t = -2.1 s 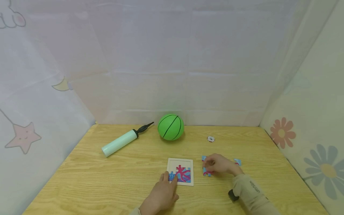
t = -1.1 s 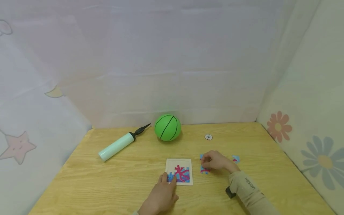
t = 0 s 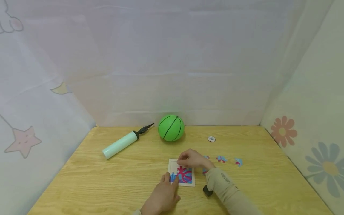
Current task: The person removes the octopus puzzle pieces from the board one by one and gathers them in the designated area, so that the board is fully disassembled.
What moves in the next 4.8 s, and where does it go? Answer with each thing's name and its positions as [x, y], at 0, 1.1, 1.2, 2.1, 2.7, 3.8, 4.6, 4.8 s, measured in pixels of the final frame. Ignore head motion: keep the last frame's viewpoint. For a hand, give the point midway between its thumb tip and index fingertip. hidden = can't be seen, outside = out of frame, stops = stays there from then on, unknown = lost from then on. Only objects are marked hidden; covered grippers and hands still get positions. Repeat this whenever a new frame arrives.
mostly red puzzle piece: [181, 171] [181, 171] [181, 171] [182, 171] [181, 171] [183, 169] [209, 168] [216, 171]
right hand: [174, 163] [174, 165] [175, 166] [175, 166] [175, 166] [177, 166] [205, 165] [211, 167]

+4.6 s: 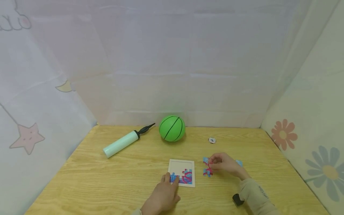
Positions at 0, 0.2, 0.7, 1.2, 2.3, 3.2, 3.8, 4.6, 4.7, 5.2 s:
mostly red puzzle piece: [210, 169] [216, 172] [224, 175] [224, 176] [225, 173] stops
right hand: [205, 166] [211, 168] [218, 170] [218, 171] [212, 167] [183, 167] [181, 170] stops

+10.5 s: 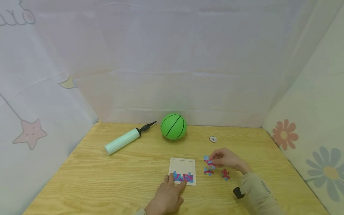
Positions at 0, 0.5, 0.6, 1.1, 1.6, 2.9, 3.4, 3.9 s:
blue puzzle piece with curved pink tentacles: [210, 165] [230, 171] [233, 173] [243, 177] [243, 177] hidden [243, 178] [243, 178]
right hand: [206, 162] [225, 168] [228, 170] [236, 175] [237, 174] [199, 174] [179, 171] [169, 170]

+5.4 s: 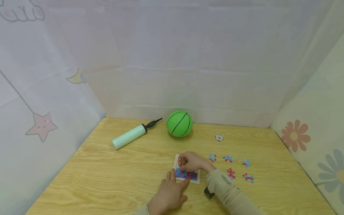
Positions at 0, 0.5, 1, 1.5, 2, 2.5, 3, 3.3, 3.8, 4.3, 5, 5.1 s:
blue and purple corner puzzle piece: [179, 173] [185, 166] [194, 170] [207, 180] [217, 186] stops
right hand: [176, 168] [182, 163] [193, 167] [204, 175] [214, 181] [212, 180] [209, 180] [203, 178] [189, 173] [180, 170] stops

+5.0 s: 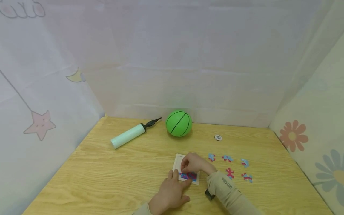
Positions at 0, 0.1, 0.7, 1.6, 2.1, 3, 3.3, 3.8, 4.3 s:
purple and blue edge puzzle piece: [184, 176] [184, 176] [184, 176] [184, 176] [184, 174] [211, 173] [220, 178] [232, 190] [233, 191]
right hand: [178, 172] [178, 172] [179, 172] [178, 172] [177, 170] [204, 169] [213, 174] [225, 185] [226, 187]

